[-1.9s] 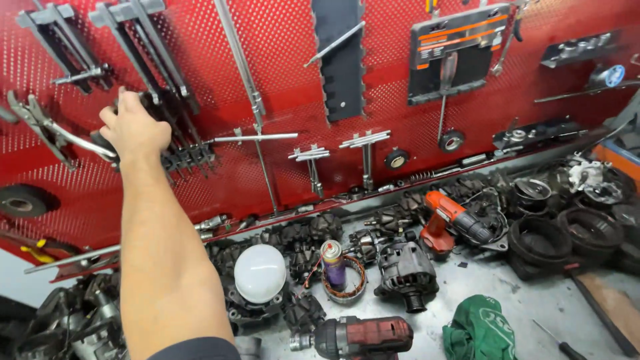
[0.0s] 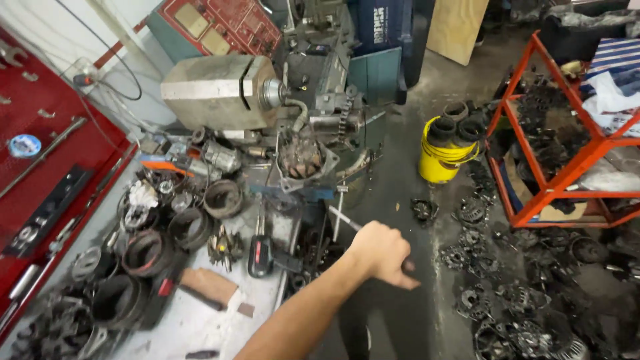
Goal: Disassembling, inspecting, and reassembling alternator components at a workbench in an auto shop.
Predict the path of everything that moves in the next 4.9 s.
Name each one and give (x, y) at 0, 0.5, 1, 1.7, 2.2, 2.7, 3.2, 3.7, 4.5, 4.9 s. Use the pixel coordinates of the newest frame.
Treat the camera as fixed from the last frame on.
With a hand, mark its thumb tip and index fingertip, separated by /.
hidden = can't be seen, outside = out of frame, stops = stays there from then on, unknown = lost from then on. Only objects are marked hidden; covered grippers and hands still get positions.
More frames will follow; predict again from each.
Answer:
steel chisel: (352, 224) (334, 161) (327, 166) stops
dark hammer: hidden hidden hidden (400, 265) (388, 257) (387, 258) (387, 259) (389, 261) (359, 248) (370, 246)
left hand: (415, 286)/(393, 265) (387, 203)/(366, 189) (374, 204)/(357, 192) (343, 206)/(342, 197) (342, 201)/(344, 197) (343, 199)/(344, 194) (350, 199)/(352, 195) (347, 199)/(349, 194) (342, 202)/(343, 197) (343, 204)/(343, 196)

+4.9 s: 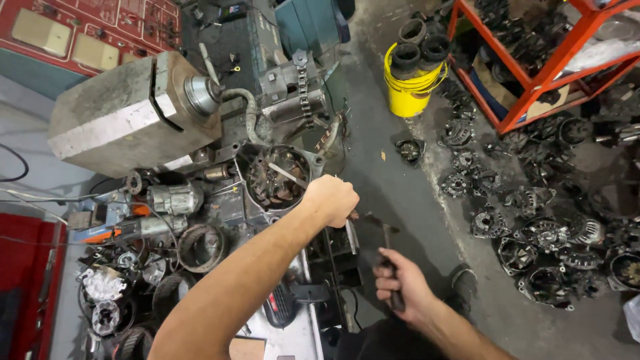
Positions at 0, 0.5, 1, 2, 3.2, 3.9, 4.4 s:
dark hammer: (388, 254) (390, 257) (393, 251) (388, 258) (381, 263) (384, 273) (375, 274)
right hand: (383, 251)/(389, 267) (384, 243)/(388, 258) (388, 241)/(392, 254) (378, 245)/(381, 256) (374, 247)/(380, 260) (372, 253)/(384, 268) (367, 257)/(376, 266)

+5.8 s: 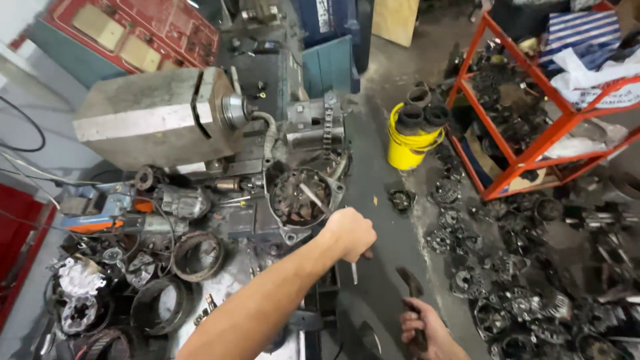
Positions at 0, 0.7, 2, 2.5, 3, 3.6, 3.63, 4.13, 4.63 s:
steel chisel: (326, 209) (313, 204) hidden hidden (322, 206) (317, 196) (315, 192) hidden hidden
dark hammer: (415, 303) (400, 284) (392, 279) (394, 280) (397, 280) (391, 280) (389, 278) hidden hidden
left hand: (357, 256)/(353, 245) (353, 243)/(345, 231) (372, 259)/(364, 246) unknown
right hand: (408, 299)/(417, 314) (397, 284)/(399, 296) (390, 278)/(377, 282) unknown

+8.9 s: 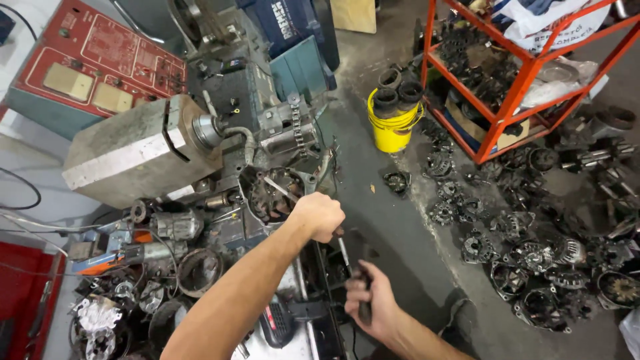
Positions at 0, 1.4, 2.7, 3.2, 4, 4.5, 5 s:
dark hammer: (362, 276) (381, 265) (369, 260) (379, 250) (392, 254) (361, 252) (408, 253)
left hand: (327, 235)/(324, 228) (329, 232)/(325, 225) (337, 225)/(330, 218) (338, 221)/(330, 214) (331, 220)/(330, 215) (331, 217)/(330, 211) (348, 224)/(344, 218)
right hand: (364, 263)/(362, 275) (375, 263)/(372, 276) (370, 254)/(368, 268) (376, 250)/(373, 263) (383, 249)/(382, 261) (363, 248)/(365, 259) (404, 249)/(404, 259)

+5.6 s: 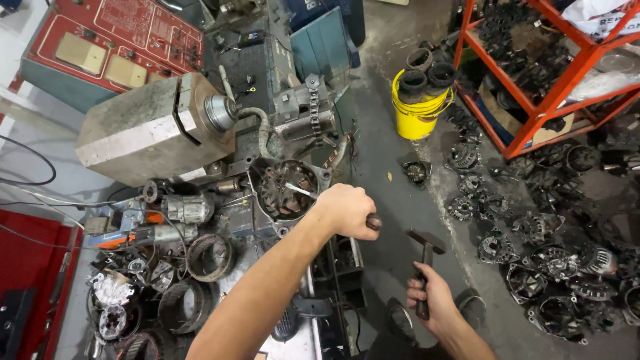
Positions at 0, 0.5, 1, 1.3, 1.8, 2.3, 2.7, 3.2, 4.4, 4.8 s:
steel chisel: (314, 196) (316, 197) (326, 214) (258, 173) (79, 193) (289, 334) outside outside hidden hidden
dark hammer: (425, 266) (441, 281) (457, 292) (460, 284) (465, 254) (367, 236) outside outside hidden hidden
rusty rotor fan: (288, 189) (288, 189) (288, 189) (288, 189) (288, 189) (288, 189) (288, 189) (288, 189) (288, 189) (275, 200)
left hand: (373, 233)/(358, 222) (370, 239)/(357, 227) (374, 245)/(365, 237) (278, 168)/(259, 166) (89, 154)/(72, 163) (299, 331)/(280, 320) outside outside outside (258, 203)/(243, 199)
right hand: (419, 264)/(422, 278) (435, 275)/(439, 287) (450, 286)/(455, 299) (453, 285)/(457, 300) (457, 257)/(467, 269) (377, 252)/(366, 247) outside outside (305, 154)/(302, 153) (272, 180)/(261, 179)

